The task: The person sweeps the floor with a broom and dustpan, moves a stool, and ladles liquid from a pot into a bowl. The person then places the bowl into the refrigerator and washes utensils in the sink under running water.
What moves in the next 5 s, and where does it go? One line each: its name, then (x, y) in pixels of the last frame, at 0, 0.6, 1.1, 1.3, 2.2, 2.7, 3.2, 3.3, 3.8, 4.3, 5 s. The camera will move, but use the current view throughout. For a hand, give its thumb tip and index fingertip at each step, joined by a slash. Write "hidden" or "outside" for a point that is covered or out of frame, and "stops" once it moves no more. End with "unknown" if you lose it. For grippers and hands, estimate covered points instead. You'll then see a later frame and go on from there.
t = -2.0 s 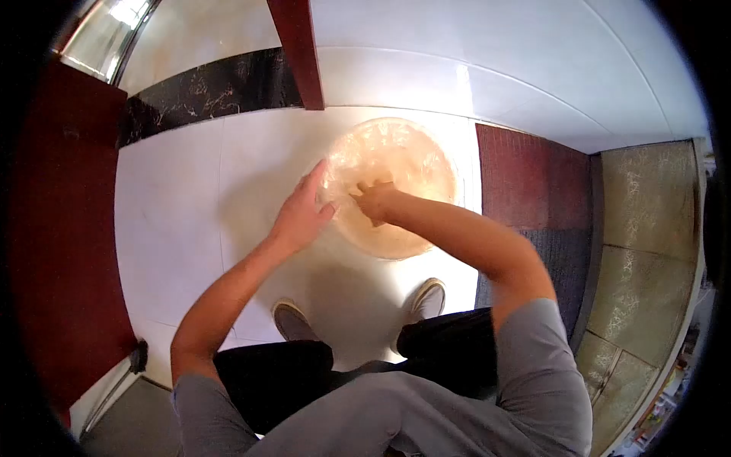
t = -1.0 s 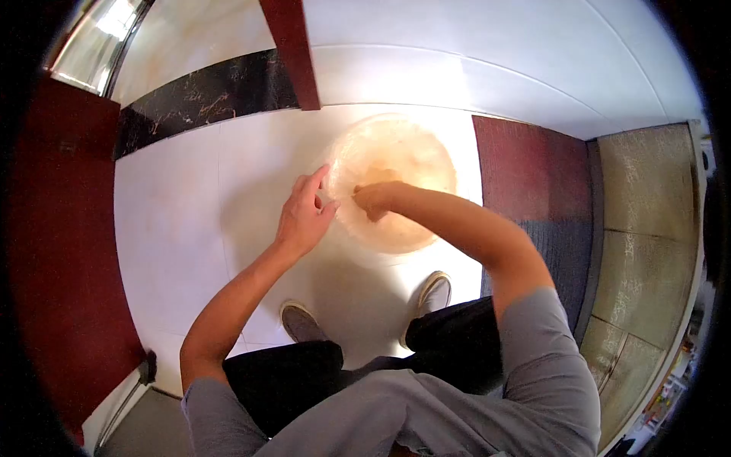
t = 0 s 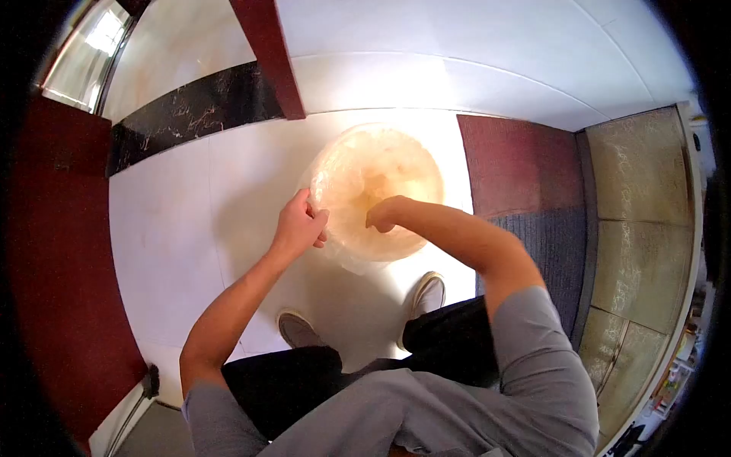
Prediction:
peach trash bin with plastic liner: (375, 194) (406, 127) (388, 136) stops
broom with metal handle and dark bristles: hidden hidden hidden hidden outside outside outside outside outside outside (312, 367)
left hand: (327, 211)/(321, 194) (350, 126)/(338, 110) (250, 397)/(241, 376) (258, 433)/(255, 412) outside outside outside outside outside outside outside
right hand: (381, 227)/(376, 228) (436, 202)/(423, 180) (513, 333)/(505, 314) (521, 346)/(509, 332) outside/(393, 454) (444, 434)/(449, 423) outside outside outside outside outside

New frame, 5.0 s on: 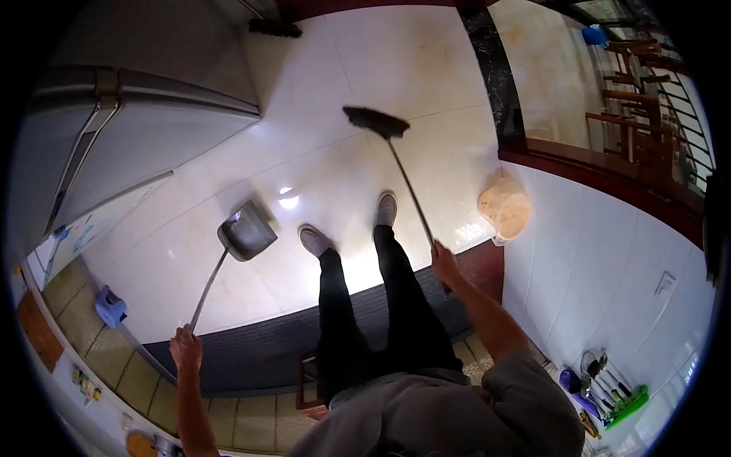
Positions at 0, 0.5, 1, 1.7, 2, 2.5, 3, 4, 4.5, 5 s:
broom with metal handle and dark bristles: (407, 183) (411, 143) (365, 175) (385, 187) (408, 186) (363, 210) (371, 195) (355, 212) (372, 218) (412, 249)
gray long-handled dustpan: (244, 234) (255, 234) (260, 244) (269, 251) (273, 235) (309, 194) (316, 190) (314, 190) (316, 190) (322, 188)
left hand: (192, 337)/(187, 328) (218, 350)/(215, 345) (235, 359)/(232, 357) (237, 365)/(234, 363) (233, 353)/(228, 349) (272, 284)/(264, 283) (290, 258)/(283, 261) (284, 255)/(278, 258) (279, 257)/(272, 257) (276, 258)/(271, 252)
right hand: (432, 244)/(434, 237) (432, 205)/(433, 193) (424, 248)/(416, 230) (441, 244)/(433, 227) (434, 259)/(434, 246) (386, 281)/(386, 269) (391, 263)/(393, 251) (385, 281)/(385, 268) (391, 291)/(390, 279) (437, 347)/(431, 335)

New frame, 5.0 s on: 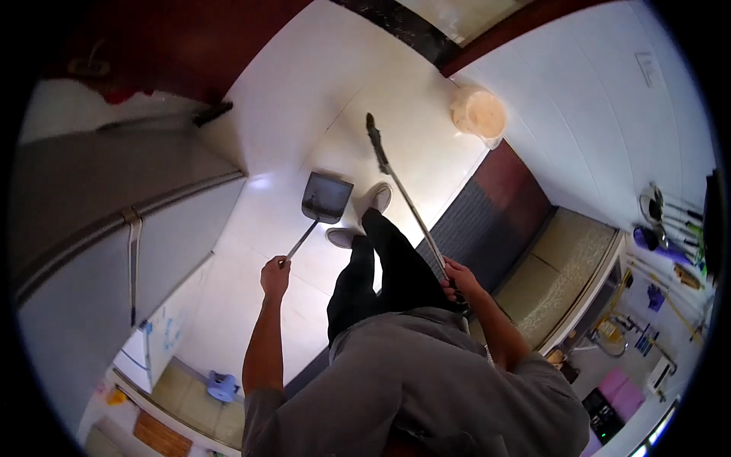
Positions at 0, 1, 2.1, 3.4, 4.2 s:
broom with metal handle and dark bristles: (407, 200) (452, 245) (454, 179) (508, 204) (410, 47)
gray long-handled dustpan: (326, 199) (547, 136) (562, 117) (593, 98) (331, 35)
left hand: (289, 261)/(286, 260) (470, 98)/(460, 101) (490, 52)/(490, 58) (541, 19)/(534, 34) (378, 83)/(391, 114)
right hand: (447, 265)/(441, 258) (440, 291)/(435, 290) (421, 252)/(416, 250) (505, 243)/(503, 244) (451, 129)/(441, 125)

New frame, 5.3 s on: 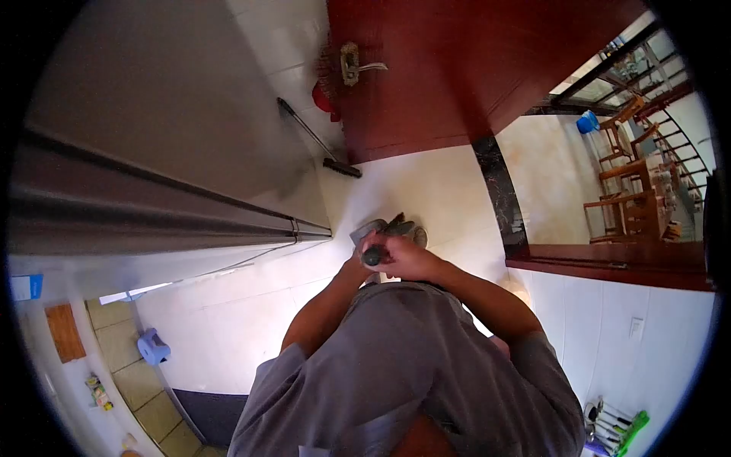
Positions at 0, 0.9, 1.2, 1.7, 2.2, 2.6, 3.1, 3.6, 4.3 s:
broom with metal handle and dark bristles: (388, 231) (354, 232) (345, 222) (351, 241) (352, 241) (353, 244) (354, 242) (350, 238) (340, 220)
gray long-handled dustpan: (367, 234) (321, 207) (315, 202) (325, 218) (322, 221) (327, 224) (328, 223) (325, 220) (322, 221)
dark floor brush with long handle: (320, 144) (320, 141) (312, 141) (302, 132) (304, 122) (314, 127) (305, 127) (287, 114) (295, 133)
left hand: (381, 234)/(387, 241) (365, 261)/(371, 256) (372, 265)/(377, 258) (364, 262)/(370, 261) (365, 258)/(363, 256) (363, 261)/(362, 259) (365, 261)/(366, 260) (363, 258)/(365, 256) (339, 223)/(348, 212)
right hand: (371, 261)/(364, 249) (292, 123)/(293, 119) (276, 118)/(276, 117) (275, 111)/(275, 107) (298, 97)/(302, 92) (321, 111)/(318, 108) (312, 118)/(307, 116) (293, 122)/(294, 121) (359, 230)/(343, 229)

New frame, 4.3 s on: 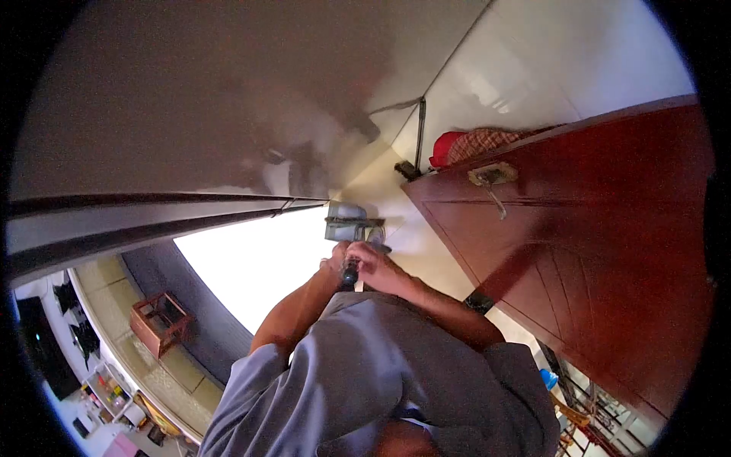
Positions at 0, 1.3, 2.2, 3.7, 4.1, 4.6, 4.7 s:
broom with metal handle and dark bristles: (354, 238) (387, 189) hidden hidden hidden hidden hidden
gray long-handled dustpan: (344, 222) (381, 182) stops
reddish-brown wooden stool: (160, 323) (160, 323) (160, 323) (165, 323) (148, 292) (162, 248) (167, 245)
left hand: (350, 239)/(365, 242) (278, 333)/(281, 327) (255, 387)/(258, 385) (199, 381)/(203, 379) (176, 386)/(179, 385) (167, 378)/(172, 378) (166, 377)/(170, 376)
right hand: (354, 274)/(347, 261) (404, 218)/(406, 222) (202, 266)/(203, 265) (145, 333)/(149, 328) (126, 306)/(129, 299) (142, 260)/(147, 253) (149, 256)/(155, 249)

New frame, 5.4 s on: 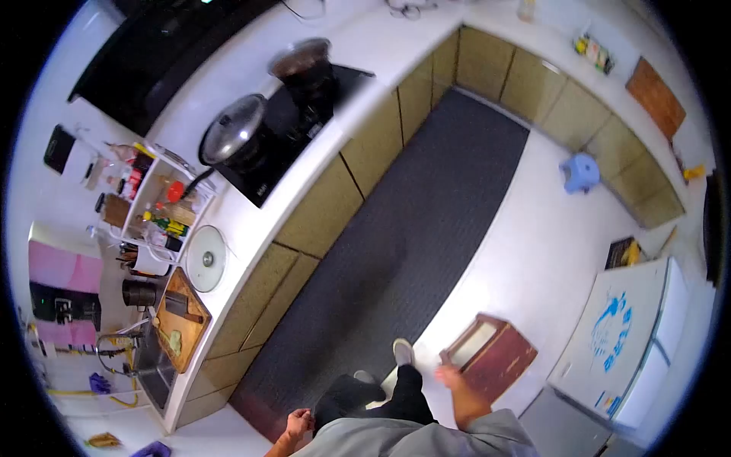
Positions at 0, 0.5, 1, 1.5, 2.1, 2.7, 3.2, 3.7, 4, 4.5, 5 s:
steel pot with ladle: (303, 66) (303, 66) (303, 66) (303, 66) (302, 62) (295, 60) (258, 158) (191, 278) (171, 307) (158, 314) (156, 325)
left hand: (309, 408)/(312, 408) (315, 409)/(317, 412) (261, 281)/(267, 280) (295, 325)/(299, 331) (291, 254)/(292, 255) (327, 285)/(330, 287) (318, 360)/(322, 358) (388, 396)/(391, 392) (338, 415)/(341, 411) (256, 414)/(260, 412) (245, 421)/(248, 419)
right hand: (442, 356)/(438, 363) (389, 286)/(386, 288) (398, 243)/(399, 246) (338, 57)/(334, 72) (319, 54)/(318, 64) (316, 38)/(319, 47) (271, 127)/(279, 137) (190, 255)/(200, 264) (170, 288)/(178, 295) (157, 301)/(163, 305) (152, 311)/(159, 316)

